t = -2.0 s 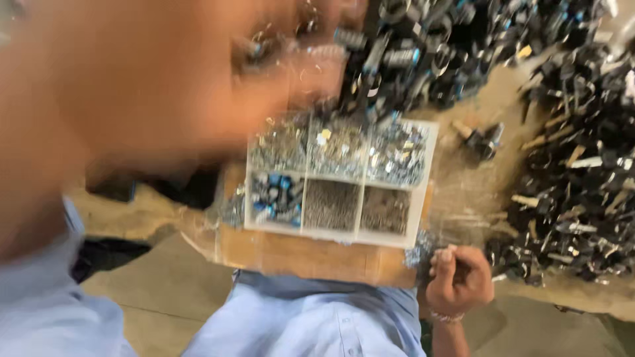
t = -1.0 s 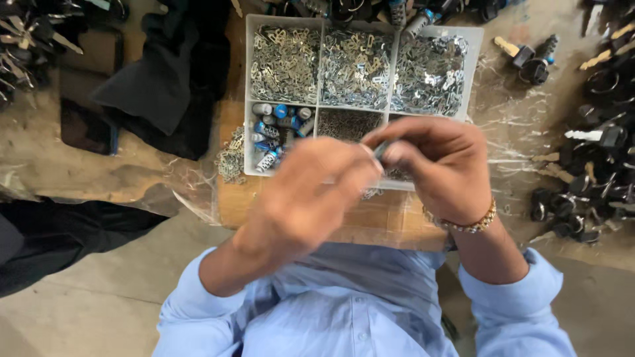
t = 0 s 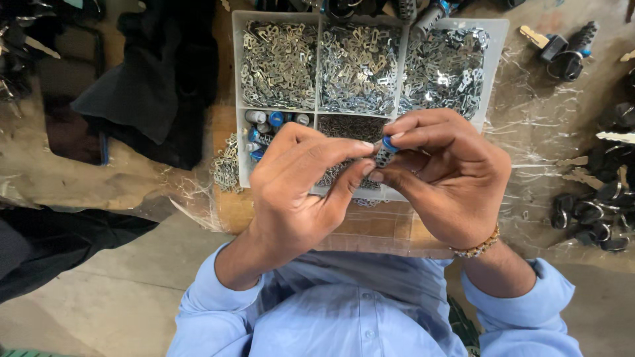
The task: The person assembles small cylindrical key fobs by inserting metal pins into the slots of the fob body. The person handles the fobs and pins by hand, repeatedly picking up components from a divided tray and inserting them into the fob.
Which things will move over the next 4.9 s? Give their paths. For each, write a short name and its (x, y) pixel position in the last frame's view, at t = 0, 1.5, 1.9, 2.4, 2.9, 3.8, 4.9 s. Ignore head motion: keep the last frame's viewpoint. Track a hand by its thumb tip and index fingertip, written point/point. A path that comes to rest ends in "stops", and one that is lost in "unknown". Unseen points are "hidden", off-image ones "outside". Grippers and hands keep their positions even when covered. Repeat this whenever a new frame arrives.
left hand: (366, 163)/(363, 147) (355, 149)/(351, 142) (374, 156)/(367, 148) (373, 156)/(363, 149) (373, 157)/(367, 150) (360, 163)/(362, 149) (361, 172)/(358, 159)
right hand: (379, 169)/(398, 141) (383, 159)/(399, 126) (381, 164)/(398, 147) (380, 164)/(397, 148) (377, 163)/(395, 151) (387, 160)/(398, 128) (382, 168)/(391, 154)

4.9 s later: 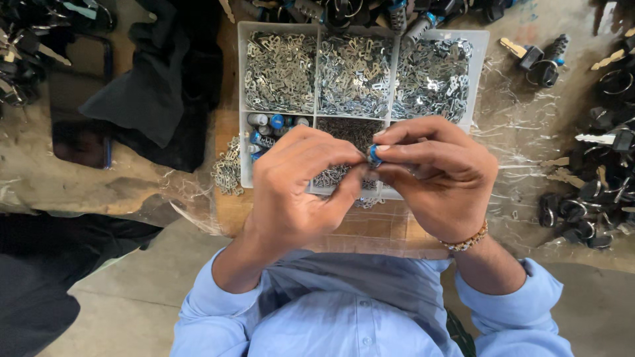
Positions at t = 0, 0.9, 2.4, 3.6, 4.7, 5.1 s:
gray slotted cylinder with blue cap: (374, 157) (386, 148) (382, 151) (379, 155) (544, 266) (434, 296)
left hand: (358, 171)/(355, 158) (370, 159)/(366, 149) (372, 155)/(362, 151) (365, 160)/(357, 153) (428, 195)/(451, 181) (528, 45)/(533, 32)
right hand: (378, 169)/(386, 154) (378, 164)/(396, 143) (375, 162)/(396, 152) (369, 162)/(392, 157) (518, 287)/(562, 266) (422, 309)/(446, 294)

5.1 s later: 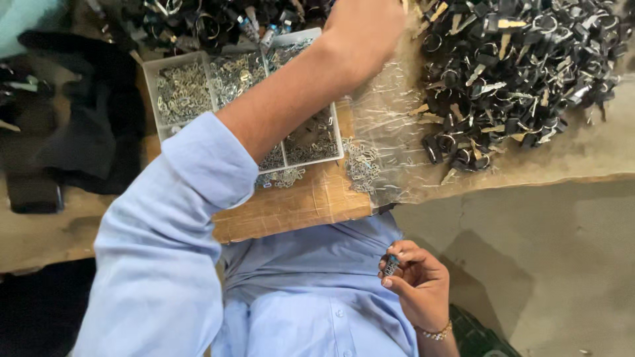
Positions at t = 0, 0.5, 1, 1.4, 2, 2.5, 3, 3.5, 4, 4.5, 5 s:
gray slotted cylinder with blue cap: (391, 266) (385, 240) (376, 241) (359, 239) (390, 236) (413, 195) (397, 233) (328, 262) (321, 249) (318, 262) (325, 265)
pair of black-headed keys on a ring: hidden hidden hidden hidden (210, 257) (383, 194) stops
left hand: (384, 40)/(384, 31) outside outside (458, 34)/(440, 31) (211, 276)/(216, 257) (368, 212)/(368, 201) (277, 259)/(287, 237) (278, 227)/(267, 197) (268, 262)/(271, 244) (292, 266)/(294, 249) (308, 266)/(304, 251)
right hand: (385, 282)/(399, 259) (379, 256)/(393, 235) (370, 254)/(382, 232) (356, 256)/(367, 232) (383, 250)/(398, 227) (408, 210)/(429, 192) (390, 252)/(406, 223) (326, 281)/(328, 248) (317, 268)/(322, 234) (318, 272)/(316, 244) (326, 283)/(325, 252)

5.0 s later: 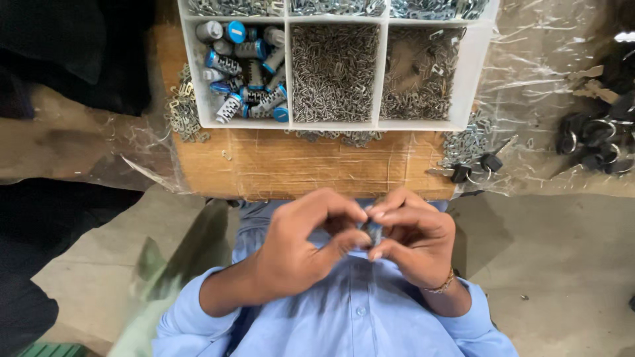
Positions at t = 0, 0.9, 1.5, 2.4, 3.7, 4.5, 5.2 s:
gray slotted cylinder with blue cap: (372, 232) (373, 223) (363, 232) (392, 226) (394, 228) (355, 216) (326, 238)
left hand: (363, 240)/(358, 218) (358, 227)/(370, 220) (254, 197)/(233, 170) (384, 235)/(402, 224) (360, 213)/(367, 206) (332, 223)/(331, 214) (307, 247)/(302, 213)
right hand: (369, 251)/(376, 219) (367, 237)/(375, 210) (359, 252)/(363, 218) (386, 239)/(397, 211) (389, 242)/(404, 210) (350, 233)/(357, 202) (331, 262)/(325, 231)

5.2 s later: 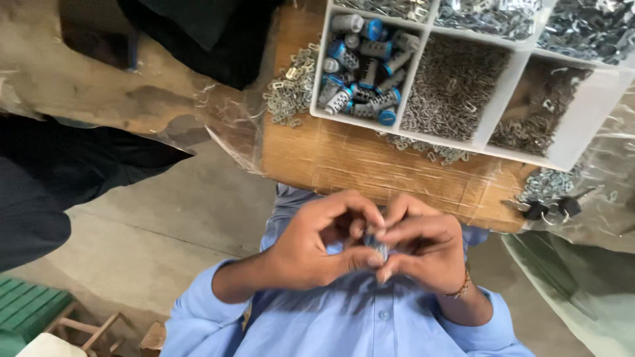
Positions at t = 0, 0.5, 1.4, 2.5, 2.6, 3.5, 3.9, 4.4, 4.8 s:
gray slotted cylinder with blue cap: (379, 246) (408, 237) (401, 226) (412, 221) (407, 222) (585, 238) (528, 216) (395, 211) hidden
pair of black-headed keys on a ring: (552, 209) (552, 209) (552, 209) (552, 209) (552, 209) (565, 202) (460, 209) (374, 200) (443, 243)
left hand: (376, 253)/(379, 218) (307, 176)/(296, 147) (365, 228)/(362, 222) (329, 177)/(333, 170) (327, 187)/(327, 184) (517, 223)/(538, 195) (468, 216)/(491, 186) (391, 226)/(384, 219) (421, 277)/(435, 280)
right hand: (379, 270)/(381, 238) (401, 259)/(410, 221) (397, 244)/(409, 213) (407, 238)/(420, 207) (401, 236)/(415, 205) (588, 254)/(599, 239) (539, 223)/(538, 204) (408, 214)/(406, 198) (417, 247)/(416, 226)

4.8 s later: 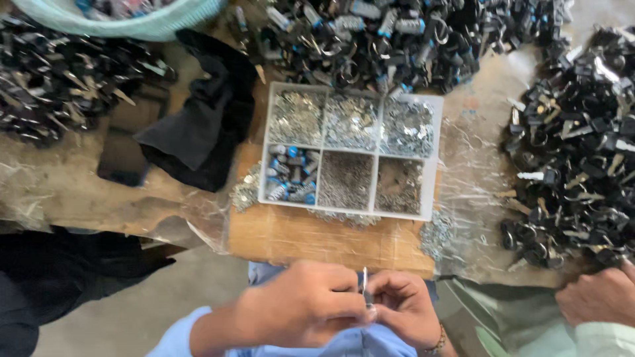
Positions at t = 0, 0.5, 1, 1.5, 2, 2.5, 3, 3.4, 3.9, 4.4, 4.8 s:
left hand: (355, 324)/(362, 322) (295, 189)/(294, 164) (294, 181)/(296, 165) (346, 210)/(361, 189) (345, 185)/(348, 175) (357, 184)/(358, 173) (365, 182)/(362, 174) (370, 182)/(363, 176) (365, 185)/(363, 174) (359, 193)/(357, 181) (355, 186)/(346, 182)
right hand: (366, 312)/(363, 294) (416, 248)/(424, 233) (360, 176)/(362, 168) (370, 193)/(365, 172) (387, 174)/(385, 160) (379, 189)/(386, 164) (375, 194)/(387, 168) (370, 196)/(384, 182) (369, 194)/(385, 175) (367, 197)/(376, 181) (374, 188)/(383, 160)

